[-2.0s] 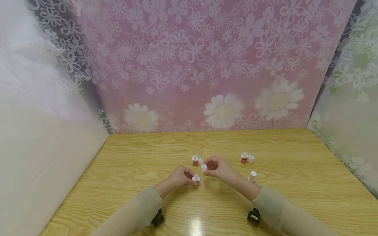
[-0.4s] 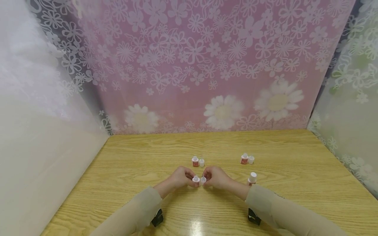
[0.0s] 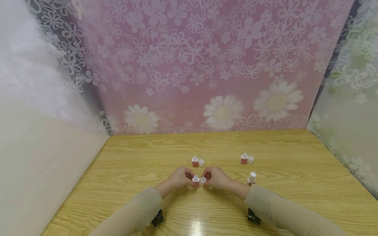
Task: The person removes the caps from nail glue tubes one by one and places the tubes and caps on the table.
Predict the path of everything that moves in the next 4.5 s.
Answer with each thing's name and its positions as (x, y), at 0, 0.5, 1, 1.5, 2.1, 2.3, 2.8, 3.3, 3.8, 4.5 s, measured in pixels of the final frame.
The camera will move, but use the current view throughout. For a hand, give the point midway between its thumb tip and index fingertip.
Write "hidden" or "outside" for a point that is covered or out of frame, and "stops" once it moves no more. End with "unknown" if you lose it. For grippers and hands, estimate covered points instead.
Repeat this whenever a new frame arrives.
left hand: (201, 182) (201, 182) (201, 183) (201, 183) (201, 182) (201, 182) (203, 172) (216, 168) (235, 166) (252, 170)
right hand: (207, 182) (207, 182) (207, 182) (207, 183) (207, 182) (207, 181) (210, 173) (225, 167) (246, 164) (258, 168)

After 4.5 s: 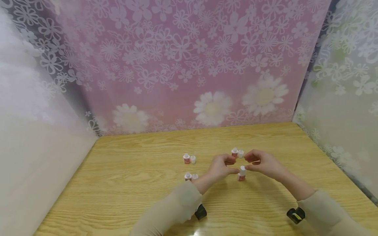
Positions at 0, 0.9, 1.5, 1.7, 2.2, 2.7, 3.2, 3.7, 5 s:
left hand: (242, 165) (246, 172) (247, 176) stops
right hand: (248, 162) (245, 168) stops

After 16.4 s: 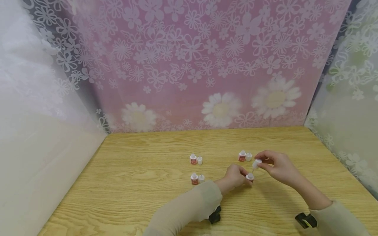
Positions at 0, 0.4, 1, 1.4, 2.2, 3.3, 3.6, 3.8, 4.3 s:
white glue cap: (257, 163) (256, 165) (256, 165) (260, 161) (264, 156) (266, 157) (265, 159) (264, 163) (262, 172)
right hand: (259, 162) (258, 164) (258, 164) (262, 159) (269, 157) (266, 157) (267, 160) (265, 163) (263, 174)

